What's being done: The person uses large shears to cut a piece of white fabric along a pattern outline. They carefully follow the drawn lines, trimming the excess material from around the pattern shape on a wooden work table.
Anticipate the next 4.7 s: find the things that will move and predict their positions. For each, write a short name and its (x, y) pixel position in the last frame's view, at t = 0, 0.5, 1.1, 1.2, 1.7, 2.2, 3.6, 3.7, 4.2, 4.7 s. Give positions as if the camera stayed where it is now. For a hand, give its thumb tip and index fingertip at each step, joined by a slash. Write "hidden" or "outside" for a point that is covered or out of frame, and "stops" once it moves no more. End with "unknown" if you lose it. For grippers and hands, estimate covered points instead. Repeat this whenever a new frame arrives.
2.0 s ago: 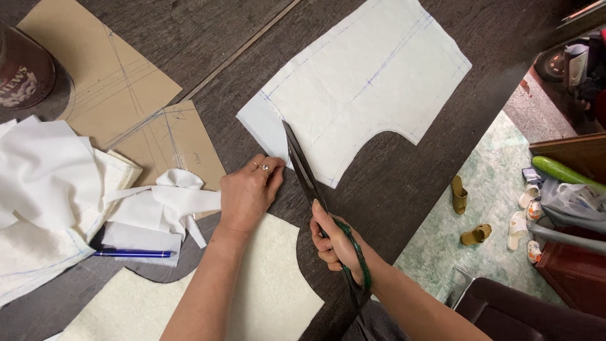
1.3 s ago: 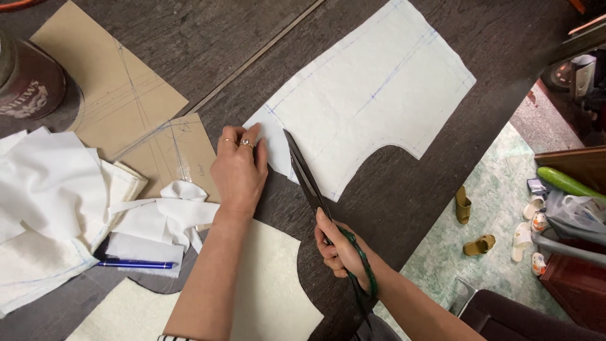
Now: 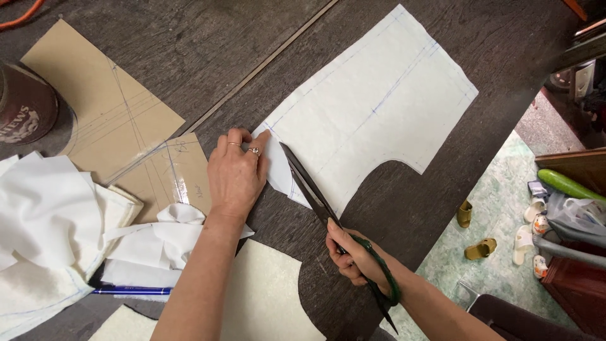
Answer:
large green-handled shears: (333, 225) (334, 222) (332, 214) (333, 213) (335, 207) (337, 205) (330, 193) (330, 193) (329, 192) (333, 208)
small curved white fabric offcut: (276, 164) (276, 165) (277, 165) (278, 166) (277, 166) (278, 165) (277, 163) (277, 164) (277, 163) (262, 168)
left hand: (261, 152)/(263, 132) (261, 151)/(263, 131) (259, 150)/(262, 125) (260, 150)/(262, 125) (257, 150)/(263, 129) (257, 151)/(259, 128) (261, 152)/(253, 139) (261, 152)/(253, 139) (262, 152)/(254, 139) (250, 152)/(242, 151)
right hand: (327, 222)/(340, 253) (330, 222)/(342, 249) (328, 217)/(345, 241) (327, 214)/(344, 242) (329, 206)/(345, 232) (329, 202)/(348, 225) (324, 192)/(336, 219) (322, 191)/(336, 219) (320, 189)/(334, 217) (322, 208)/(334, 235)

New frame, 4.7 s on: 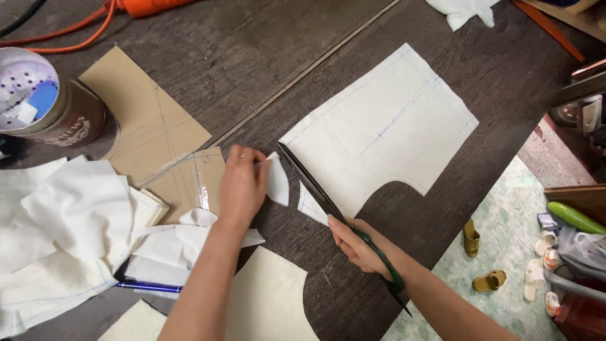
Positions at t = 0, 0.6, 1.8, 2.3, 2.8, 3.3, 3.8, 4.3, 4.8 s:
large green-handled shears: (339, 219) (393, 240) (351, 282) (301, 307) (308, 309) (315, 281) (310, 282) stops
bunch of white fabric scraps: (185, 240) (197, 234) (182, 169) stops
left hand: (266, 165)/(259, 164) (204, 257)/(192, 222) (307, 211)/(321, 193) (354, 208)/(369, 181) (349, 211)/(363, 183) (346, 209)/(359, 182) stops
right hand: (329, 218)/(339, 244) (393, 249)/(370, 259) (346, 272)/(327, 291) (294, 313)/(271, 335) (308, 305)/(284, 332) (317, 275)/(293, 297) (312, 274)/(289, 299) (311, 274)/(289, 301) (312, 272)/(288, 296)

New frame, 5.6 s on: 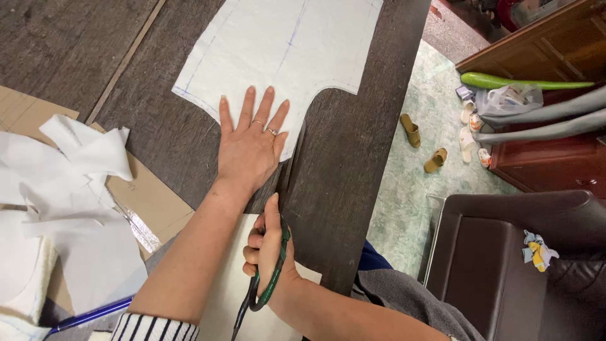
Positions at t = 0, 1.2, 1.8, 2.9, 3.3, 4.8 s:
large green-handled shears: (278, 201) (280, 188) (290, 197) (431, 120) (448, 119) (425, 112)
left hand: (286, 134)/(287, 101) (285, 133)/(288, 100) (286, 133)/(288, 100) (329, 112)/(327, 85) (339, 115)/(341, 85) (325, 87)/(329, 83)
right hand: (277, 194)/(263, 229) (278, 183)/(261, 212) (296, 192)/(269, 217) (438, 122)/(441, 145) (455, 111)/(452, 139) (429, 111)/(436, 129)

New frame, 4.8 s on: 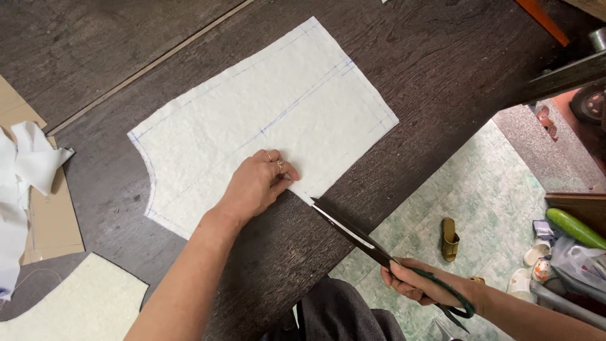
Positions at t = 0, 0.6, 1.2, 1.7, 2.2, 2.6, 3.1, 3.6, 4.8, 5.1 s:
large green-handled shears: (386, 260) (375, 255) (383, 261) (367, 253) (369, 248) (376, 251) (372, 245) (371, 241) (378, 241) (373, 242)
left hand: (290, 181)/(295, 179) (291, 182)/(296, 178) (289, 177)/(296, 179) (285, 178)/(296, 178) (285, 177)/(296, 179) (285, 176)/(296, 178) (285, 176)/(296, 178) (285, 177)/(297, 178) (286, 176)/(296, 179) (278, 173)/(284, 174)
right hand: (388, 262)/(389, 286) (380, 274)/(371, 255) (383, 258)/(400, 293) (367, 260)/(374, 280) (368, 260)/(379, 275) (375, 256)/(389, 281) (375, 248)/(397, 272) (371, 251)/(379, 265) (375, 242)/(401, 268) (374, 242)/(397, 270)

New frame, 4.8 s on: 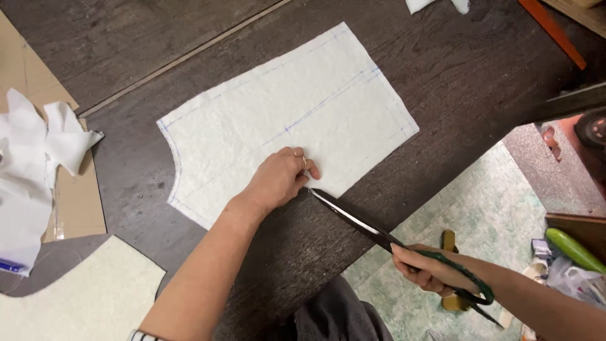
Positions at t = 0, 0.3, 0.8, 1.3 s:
left hand: (306, 175)/(315, 179) (299, 172)/(304, 173) stops
right hand: (392, 246)/(416, 273) (390, 246)/(411, 275) (380, 245)/(406, 265) (382, 241)/(408, 261)

